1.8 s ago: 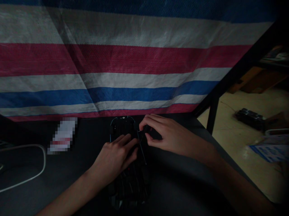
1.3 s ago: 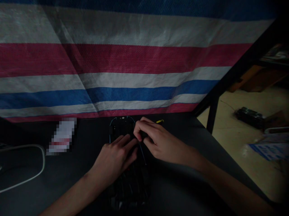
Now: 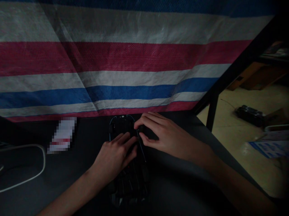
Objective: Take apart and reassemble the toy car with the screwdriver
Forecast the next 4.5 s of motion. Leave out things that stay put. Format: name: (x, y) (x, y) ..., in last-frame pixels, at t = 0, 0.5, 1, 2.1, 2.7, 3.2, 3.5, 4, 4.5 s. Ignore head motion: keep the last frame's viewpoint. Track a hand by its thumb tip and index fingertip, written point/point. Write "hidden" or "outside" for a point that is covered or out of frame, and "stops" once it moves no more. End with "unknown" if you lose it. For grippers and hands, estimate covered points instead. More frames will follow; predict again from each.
black-handled screwdriver: (145, 131) (143, 130) (148, 136) (151, 145) (152, 152) (150, 153) (151, 155) hidden hidden
right hand: (141, 135)/(134, 132) (146, 135)/(138, 135) (140, 131)/(138, 126) (145, 134)/(142, 140) (144, 134)/(140, 139) (143, 135)/(140, 141) stops

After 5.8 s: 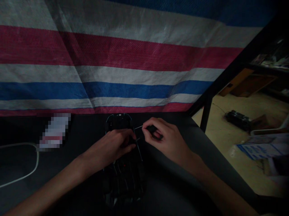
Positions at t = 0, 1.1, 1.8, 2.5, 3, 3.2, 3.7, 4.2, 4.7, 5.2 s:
black-handled screwdriver: (149, 130) (142, 127) (152, 130) hidden hidden hidden hidden hidden hidden hidden
right hand: (144, 132)/(143, 131) (137, 128)/(134, 125) (152, 129)/(150, 120) (138, 145)/(134, 137) (138, 146)/(135, 138) (138, 146)/(135, 137) (138, 146)/(136, 139) (138, 147)/(136, 140) stops

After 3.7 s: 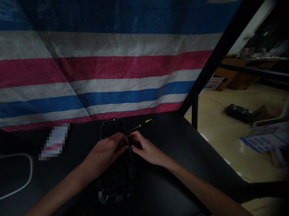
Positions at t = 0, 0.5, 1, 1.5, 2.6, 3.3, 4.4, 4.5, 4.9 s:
black toy car with blue trim: (115, 161) (114, 162) (113, 162) (113, 162) (113, 163) (112, 164) (124, 163) stops
black-handled screwdriver: hidden hidden hidden hidden hidden hidden (124, 133) (115, 135) (106, 141)
left hand: (128, 147)/(128, 146) (127, 145)/(127, 145) (128, 148)/(126, 147) (128, 147)/(127, 148) (126, 142)/(123, 145) (129, 141)/(128, 144) (109, 148)/(106, 126) (110, 148)/(107, 127) (108, 148)/(106, 128)
right hand: (130, 147)/(128, 140) (130, 148)/(129, 142) (130, 149)/(129, 142) (130, 150)/(128, 143) (129, 152)/(126, 145) (132, 147)/(128, 140) (118, 132)/(121, 135) (108, 138)/(111, 138) (94, 146)/(97, 146)

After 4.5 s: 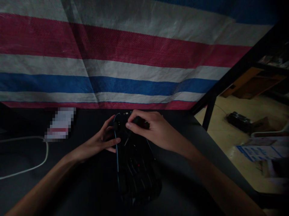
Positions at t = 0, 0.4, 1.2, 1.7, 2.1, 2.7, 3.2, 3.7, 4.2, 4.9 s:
black toy car with blue trim: (135, 156) (135, 158) (135, 161) (135, 159) (135, 159) (136, 161) (135, 159) (135, 159) (136, 159) (136, 162)
black-handled screwdriver: (135, 125) (123, 131) (122, 136) (122, 134) (124, 131) (124, 135) (125, 132) (125, 133) (125, 131) (125, 138)
right hand: (127, 127)/(129, 128) (110, 134)/(113, 135) (114, 135)/(112, 133) (111, 137)/(113, 137) (114, 135)/(114, 133) (120, 139)/(114, 135) (115, 133)/(116, 134) (114, 135)/(118, 138) (116, 132)/(119, 134) (120, 144)/(113, 140)

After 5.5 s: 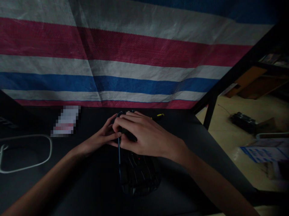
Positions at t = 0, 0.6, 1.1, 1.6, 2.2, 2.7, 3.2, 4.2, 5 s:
black-handled screwdriver: (126, 134) (126, 129) (126, 132) (125, 131) (125, 134) (128, 133) (128, 132) (125, 128) (129, 127)
right hand: (119, 137)/(117, 135) (117, 131)/(118, 130) (117, 134)/(119, 135) (116, 134)/(119, 134) (121, 137)/(117, 136) (123, 137)/(116, 133) (123, 134)/(117, 129) (121, 132)/(114, 128) (127, 129)/(123, 137)

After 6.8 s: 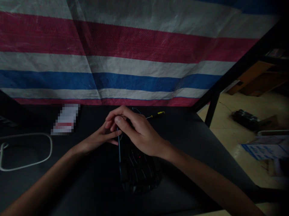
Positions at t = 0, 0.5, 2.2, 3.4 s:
black-handled screwdriver: (124, 124) (120, 131) hidden (119, 132)
left hand: (122, 133)/(123, 124) (119, 134)/(121, 124) (120, 132)/(120, 113) (119, 136)/(121, 116)
right hand: (115, 121)/(107, 124) (110, 129)/(107, 129) (117, 124)/(118, 123) (115, 137)/(108, 132)

